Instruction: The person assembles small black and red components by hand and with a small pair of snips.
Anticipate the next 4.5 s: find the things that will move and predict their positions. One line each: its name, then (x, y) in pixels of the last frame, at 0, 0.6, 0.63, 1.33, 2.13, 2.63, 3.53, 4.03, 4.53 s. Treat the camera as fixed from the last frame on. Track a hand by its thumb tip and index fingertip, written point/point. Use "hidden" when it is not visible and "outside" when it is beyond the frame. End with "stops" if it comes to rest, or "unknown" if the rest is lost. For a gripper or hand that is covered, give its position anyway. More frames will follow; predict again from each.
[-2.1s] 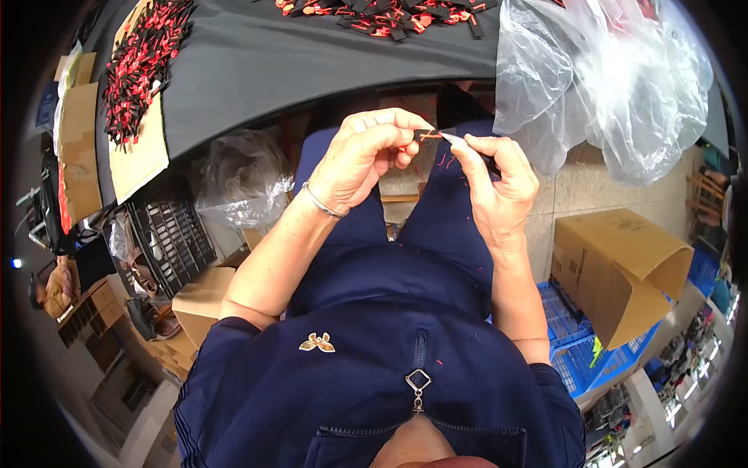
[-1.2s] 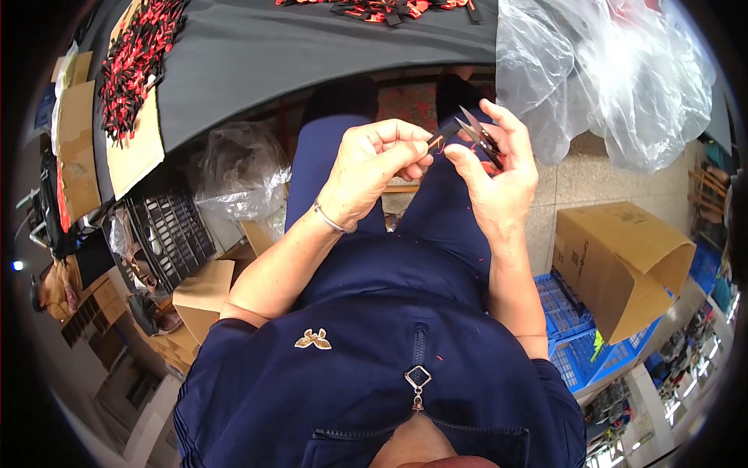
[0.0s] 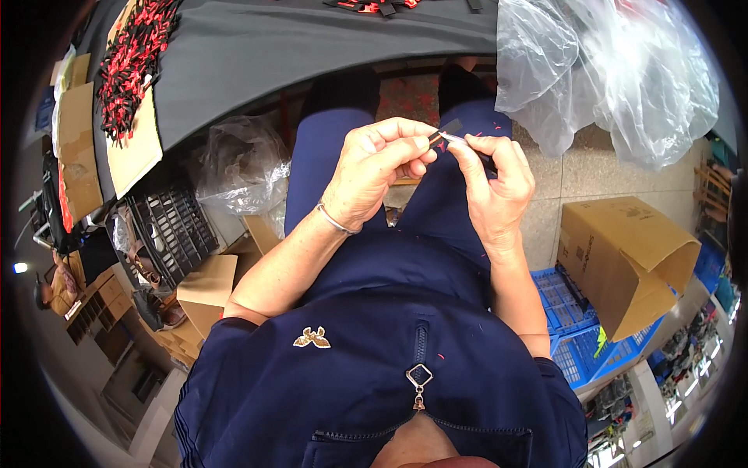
small thread snips: (470, 147) (490, 148) (496, 148) (482, 143) (470, 141) (436, 148) (428, 146) (424, 151) (439, 192)
black and red zipper pull: (443, 133) (449, 158) (451, 153) (434, 134) hidden hidden hidden hidden hidden
left hand: (421, 140)/(433, 133) (436, 163)/(438, 150) (437, 161)/(441, 152) (413, 136)/(426, 135) (106, 70)/(99, 68) unknown
right hand: (456, 149)/(473, 141) (462, 144)/(459, 155) (466, 143)/(461, 155) (460, 143)/(477, 140) (464, 141)/(469, 132) (419, 152)/(444, 133) (423, 149)/(436, 136) (427, 151)/(436, 145) (414, 189)/(403, 203)

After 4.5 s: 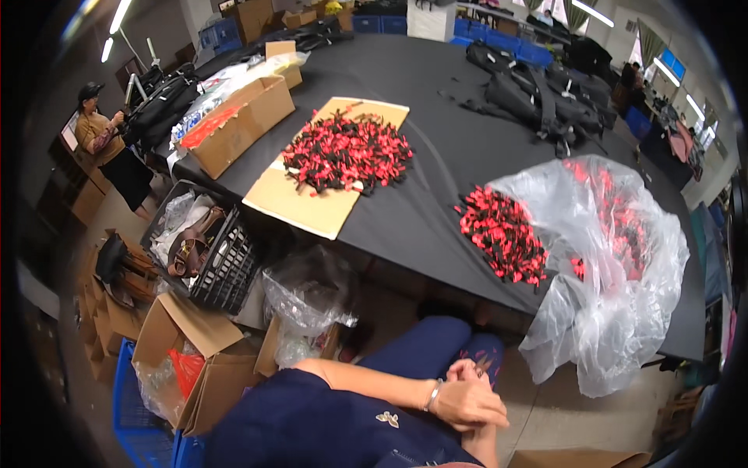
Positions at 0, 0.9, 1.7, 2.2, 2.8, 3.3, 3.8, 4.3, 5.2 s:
small thread snips: (482, 367) (496, 399) (497, 345) (503, 313) (508, 340) (517, 341) (512, 342) (509, 342) (488, 350)
black and red zipper pull: hidden hidden (447, 200) (484, 287) (501, 321) (501, 318) (497, 323) (495, 327) (488, 333)
left hand: (483, 420)/(506, 421) (439, 244)/(449, 232) (440, 205)/(438, 205) (469, 293)/(474, 290) (489, 326)/(492, 324) (487, 319)/(486, 324) (487, 322)/(486, 326) (482, 325)/(482, 330) (477, 329)/(477, 332)
right hand: (470, 361)/(455, 369) (490, 394)/(484, 392) (485, 341)/(481, 341) (492, 313)/(507, 304) (501, 336)/(509, 336) (506, 338)/(522, 331) (501, 340)/(517, 335) (501, 338)/(508, 337) (482, 340)/(481, 343)

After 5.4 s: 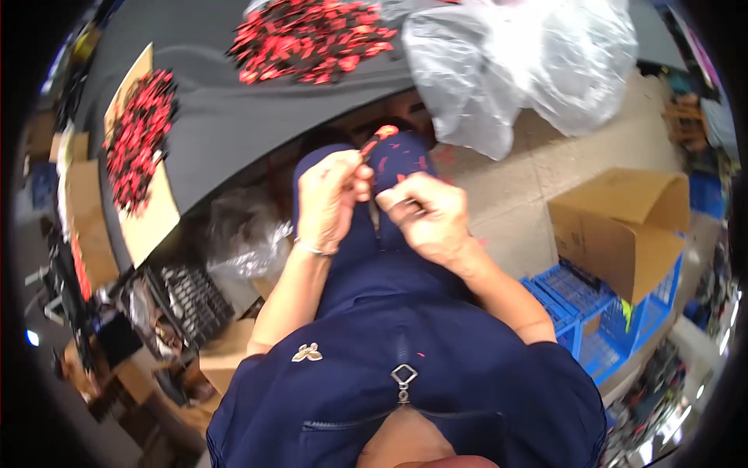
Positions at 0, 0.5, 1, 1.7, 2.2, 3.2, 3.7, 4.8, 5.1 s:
small thread snips: (408, 207) (417, 178) (415, 176) (407, 148) (420, 129) (397, 151) (399, 132) (419, 133) (412, 136)
black and red zipper pull: (374, 142) (386, 159) (388, 160) hidden hidden hidden hidden hidden hidden
black and red zipper pull: hidden hidden hidden hidden hidden (355, 151) (377, 156) hidden hidden
left hand: (351, 157)/(360, 159) (362, 173)/(372, 172) (367, 171)/(377, 173) (225, 92)/(224, 86) (238, 71)/(235, 70) (340, 159)/(355, 150) (361, 168)/(364, 149) (134, 159)/(123, 155) (221, 102)/(217, 89)
right hand: (381, 206)/(390, 197) (400, 181)/(415, 172) (397, 174)/(411, 170) (398, 151)/(404, 142) (415, 133)/(417, 127) (380, 153)/(394, 143) (377, 145)/(380, 134) (411, 137)/(417, 128) (403, 140)/(408, 130)

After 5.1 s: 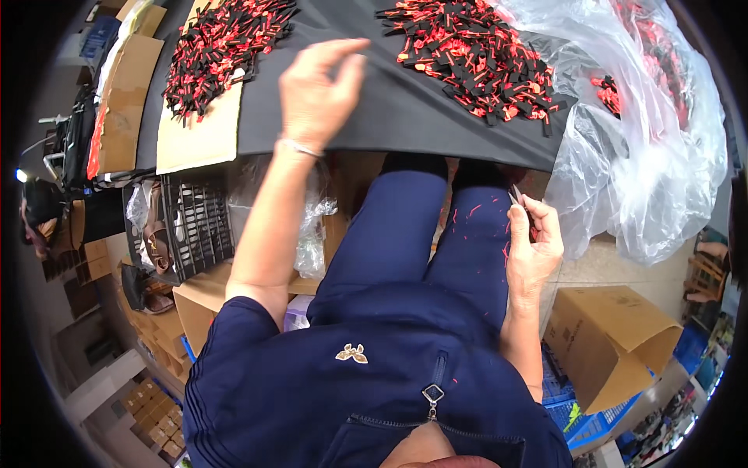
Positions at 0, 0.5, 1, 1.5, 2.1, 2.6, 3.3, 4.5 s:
small thread snips: (524, 209) (523, 193) (495, 162) (502, 176) (512, 180) (512, 177) (518, 184) (507, 192)
black and red zipper pull: hidden (405, 66) (471, 137) (482, 155) (483, 158) (486, 162) (497, 170) (491, 165)
left hand: (357, 57)/(360, 40) (397, 72)/(393, 68) (447, 143)/(455, 145) (462, 160)/(469, 159) (458, 163)/(467, 164) (461, 168)/(466, 173) (478, 183)/(481, 169) (468, 169)/(475, 173)
right hand: (514, 208)/(522, 201) (512, 190)/(521, 182) (481, 165)/(501, 154) (489, 172)/(504, 170) (497, 177)/(516, 171) (499, 176)/(506, 173) (496, 174)/(492, 180) (493, 186)/(505, 186)

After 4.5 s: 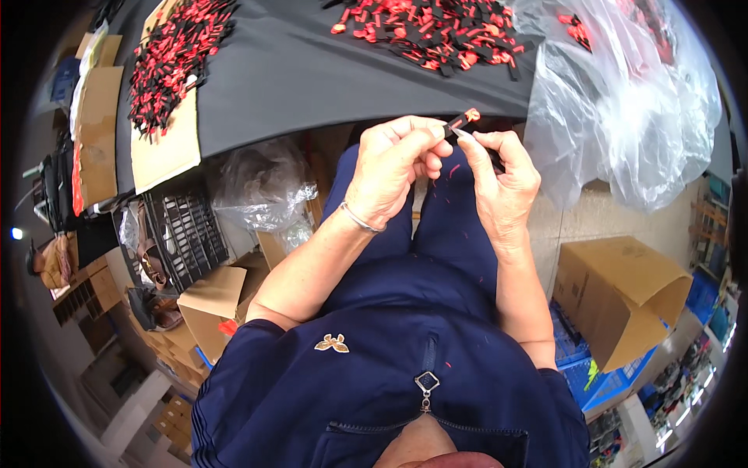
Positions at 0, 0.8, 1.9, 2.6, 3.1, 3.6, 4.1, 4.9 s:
small thread snips: (483, 149) (487, 135) (495, 148) (505, 141) (500, 153) (495, 161) stops
black and red zipper pull: hidden hidden (453, 134) (467, 152) (463, 160) (466, 134) stops
left hand: (432, 129)/(442, 132) (351, 29)/(342, 20) (434, 134)/(449, 126) (443, 147)/(460, 136) (452, 163)/(458, 154) (446, 148)/(458, 141) stops
right hand: (465, 144)/(479, 142) (476, 135)/(484, 127) (475, 146)/(496, 138) (482, 135)/(486, 132) (476, 145)/(486, 130) (480, 161)/(501, 150) (481, 157)/(502, 147) (481, 154)/(496, 149)

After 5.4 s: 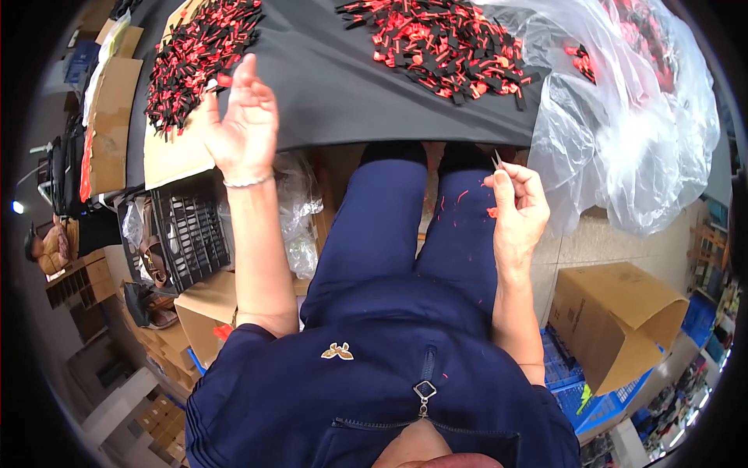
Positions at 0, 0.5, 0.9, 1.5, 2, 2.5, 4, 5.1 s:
small thread snips: (500, 168) (496, 162) (500, 153) (494, 164) (496, 165) (498, 162) (500, 182) (513, 178)
black and red zipper pull: hidden hidden (393, 57) (472, 129) (476, 140) (470, 142) (485, 175) (482, 181)
left hand: (223, 88)/(250, 62) (402, 63)/(387, 48) (384, 67)/(385, 65) (449, 145)/(456, 140) (454, 151)/(461, 145) (446, 146)/(455, 149) (475, 168)/(472, 175) (463, 186)/(468, 184)
right hand: (495, 175)/(502, 168) (492, 168)/(498, 160) (496, 161)/(503, 153) (475, 162)/(497, 150) (479, 164)/(496, 159) (483, 163)/(504, 151) (490, 187)/(499, 174) (495, 173)/(491, 169)

